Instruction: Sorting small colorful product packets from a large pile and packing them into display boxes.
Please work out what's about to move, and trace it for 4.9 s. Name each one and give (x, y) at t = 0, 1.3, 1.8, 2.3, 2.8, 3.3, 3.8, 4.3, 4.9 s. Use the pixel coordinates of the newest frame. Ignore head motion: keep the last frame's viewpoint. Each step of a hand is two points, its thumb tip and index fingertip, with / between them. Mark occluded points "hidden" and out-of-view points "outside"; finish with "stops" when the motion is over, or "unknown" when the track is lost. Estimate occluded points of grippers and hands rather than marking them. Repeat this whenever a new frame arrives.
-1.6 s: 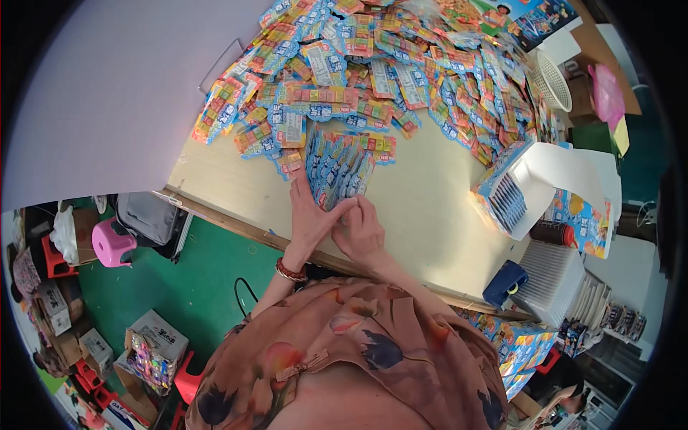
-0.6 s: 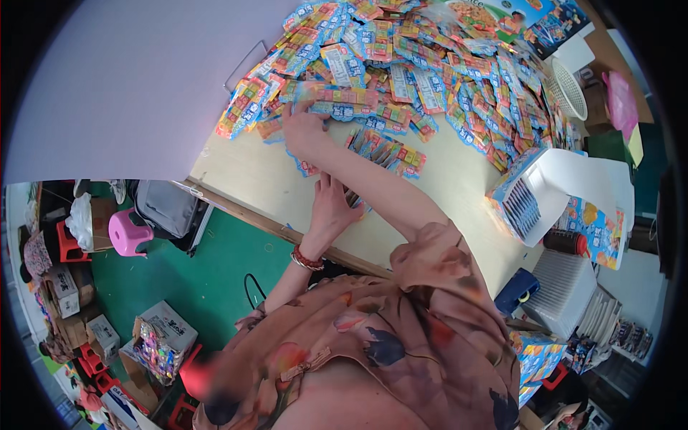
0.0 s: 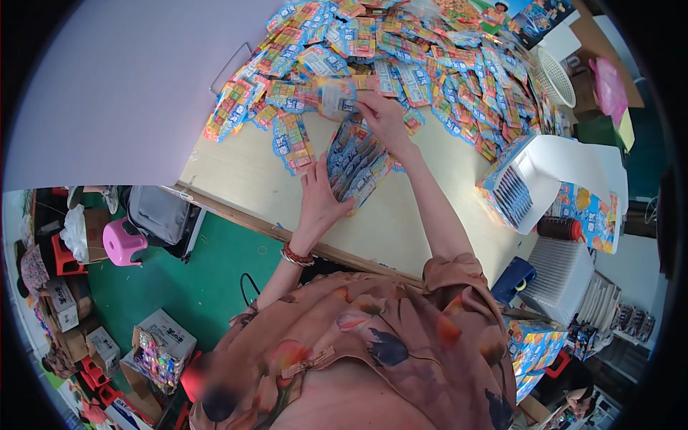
stack of colorful candy packets: (357, 164) (393, 173) (400, 177) (410, 202) (418, 210) (411, 212) (409, 215) stops
left hand: (350, 201)/(324, 153) (375, 206)/(368, 179) (369, 188)/(398, 133) (388, 217)/(403, 155) (396, 232)/(404, 163) (391, 230)/(404, 163) (387, 234)/(395, 179) (381, 230)/(394, 178) (381, 232)/(394, 172)
right hand: (358, 107)/(357, 101) (389, 208)/(418, 164) (411, 206)/(412, 159) (426, 227)/(431, 196) (446, 231)/(451, 209) (439, 229)/(441, 212) (448, 226)/(447, 201) (442, 228)/(444, 202) (436, 228)/(442, 202)

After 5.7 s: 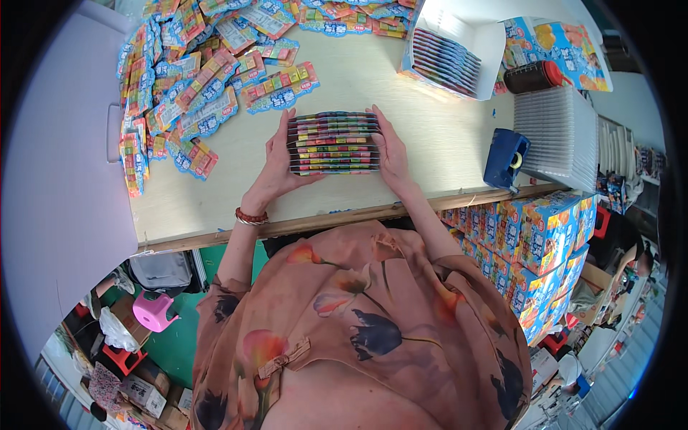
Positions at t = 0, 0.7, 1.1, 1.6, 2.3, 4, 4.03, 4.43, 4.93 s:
stack of colorful candy packets: (333, 143) (334, 144) (333, 144) (331, 143) (347, 145) (447, 30) (448, 31) hidden hidden
open display box with white lid: (453, 54) (453, 54) (453, 54) (453, 54) (453, 54) (433, 47) (434, 47) (429, 53) (380, 125)
left hand: (324, 176)/(286, 109) (323, 178)/(287, 110) (323, 180)/(286, 110) (324, 176)/(282, 113) (330, 170)/(320, 112) (421, 31)/(444, 10) (424, 33)/(445, 11) (386, 43)/(378, 49) (336, 113)/(330, 97)
right hand: (375, 133)/(375, 106) (374, 133)/(375, 108) (374, 134)/(375, 107) (374, 136)/(373, 105) (374, 171)/(381, 120) (472, 46)/(485, 22) (480, 45)/(497, 28) (481, 71)/(495, 51) (429, 101)/(429, 91)

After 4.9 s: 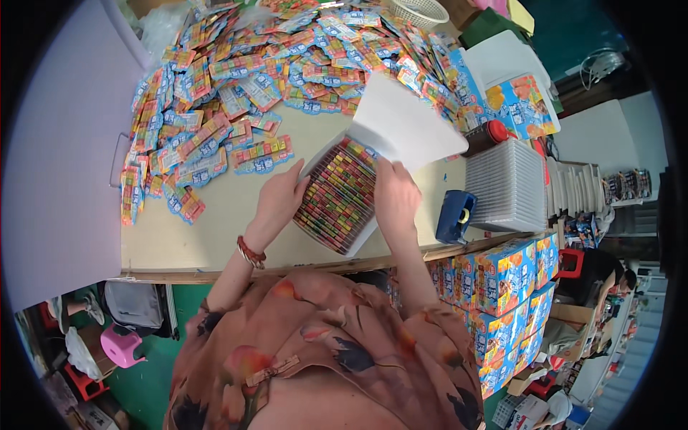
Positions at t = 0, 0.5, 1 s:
left hand: (304, 181)/(301, 168) (286, 186)/(287, 164) (291, 193)/(307, 167)
right hand: (380, 171)/(381, 163) (369, 153)/(367, 151) (349, 146)/(350, 143)

